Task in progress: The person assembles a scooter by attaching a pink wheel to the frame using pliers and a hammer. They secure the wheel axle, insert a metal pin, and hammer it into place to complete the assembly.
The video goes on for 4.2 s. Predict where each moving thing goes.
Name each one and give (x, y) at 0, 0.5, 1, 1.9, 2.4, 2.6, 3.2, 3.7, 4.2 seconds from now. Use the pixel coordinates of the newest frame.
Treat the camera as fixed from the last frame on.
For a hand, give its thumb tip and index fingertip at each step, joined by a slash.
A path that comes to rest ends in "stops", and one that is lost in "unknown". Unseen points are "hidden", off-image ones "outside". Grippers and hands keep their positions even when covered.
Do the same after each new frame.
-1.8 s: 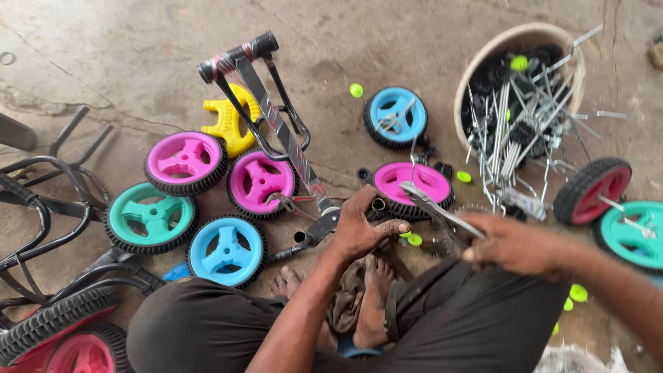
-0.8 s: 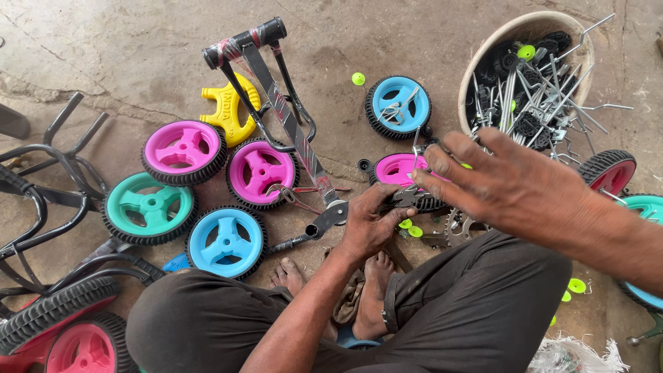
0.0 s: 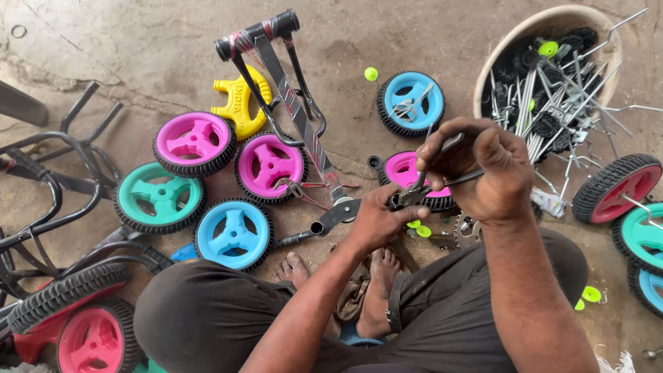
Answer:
metal pliers: (427, 185) (424, 175) (423, 182) (426, 183) (425, 187) (434, 184) (365, 240) (375, 241) (375, 241)
pink wheel with crank axle: (416, 176) (416, 176) (416, 176) (416, 176) (416, 176) (416, 176) (416, 176) (416, 176) (431, 193)
left hand: (425, 214)/(412, 201) (419, 209)/(407, 202) (422, 214)/(405, 217) (422, 216)/(410, 215) (417, 214)/(396, 224) (413, 211)/(400, 210) (382, 182)/(362, 175) (375, 211)/(355, 205) (387, 221)/(372, 211)
right hand: (493, 135)/(450, 132) (496, 129)/(465, 119) (480, 128)/(445, 146) (522, 115)/(457, 143) (512, 126)/(452, 149) (506, 127)/(456, 121) (355, 248)/(344, 234) (425, 191)/(430, 188) (435, 201)/(457, 214)

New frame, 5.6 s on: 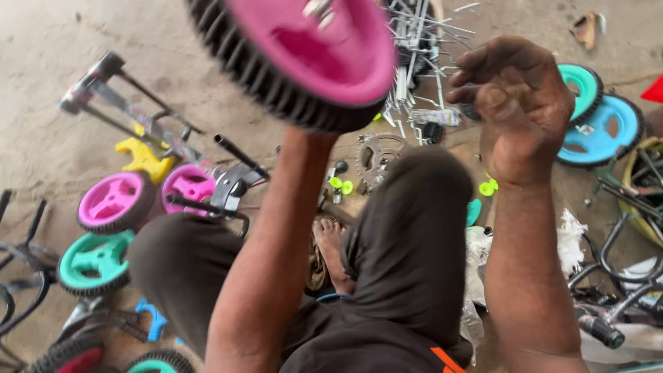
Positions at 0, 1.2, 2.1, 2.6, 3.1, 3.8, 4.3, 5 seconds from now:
pink wheel with crank axle: (300, 41) (310, 98) (414, 113) (413, 106) (407, 102) (394, 102) (405, 92) (414, 105)
neon green plastic cap: (336, 183) hidden (474, 185) (570, 132) (551, 115) (490, 91) (485, 68) (456, 100)
neon green plastic cap: (346, 188) hidden (472, 202) (558, 152) (530, 141) (472, 129) (488, 111) (452, 131)
left hand: (338, 35)/(347, 29) (346, 97)/(350, 96) (420, 109)/(422, 110) (416, 94)/(419, 105) (417, 97)/(417, 99) (391, 90)/(401, 93) (402, 89)/(407, 82) (417, 96)/(422, 102)
right hand: (483, 93)/(494, 46) (332, 209)/(333, 205) (482, 194)/(473, 193) (574, 148)/(579, 128) (552, 133)/(554, 113) (490, 100)/(489, 90) (484, 88)/(499, 65) (460, 104)/(452, 114)

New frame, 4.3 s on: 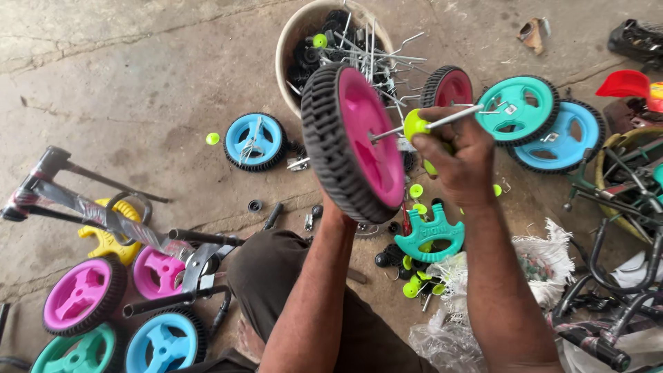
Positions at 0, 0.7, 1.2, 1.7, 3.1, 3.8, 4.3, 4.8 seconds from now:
pink wheel with crank axle: (354, 142) (367, 154) (376, 156) (280, 171) (214, 250) (197, 246) (197, 280) (206, 271)
neon green plastic cap: (414, 126) (400, 151) (404, 159) (319, 162) (225, 245) (244, 252) (226, 274) (223, 260)
neon green plastic cap: (430, 167) (405, 181) (412, 195) (351, 193) (255, 242) (279, 250) (267, 274) (257, 261)
left hand: (344, 151)/(348, 143) (361, 155)/(367, 161) (370, 149)/(374, 141) (265, 162)/(276, 155) (207, 249)/(209, 239) (211, 232)/(216, 224) (183, 257)/(188, 248) (190, 264)/(199, 252)
right hand: (420, 143)/(429, 117) (407, 152)/(403, 161) (411, 170)/(410, 148) (335, 173)/(329, 153) (232, 270)/(221, 226) (247, 272)/(239, 245) (232, 284)/(229, 261) (230, 275)/(226, 255)

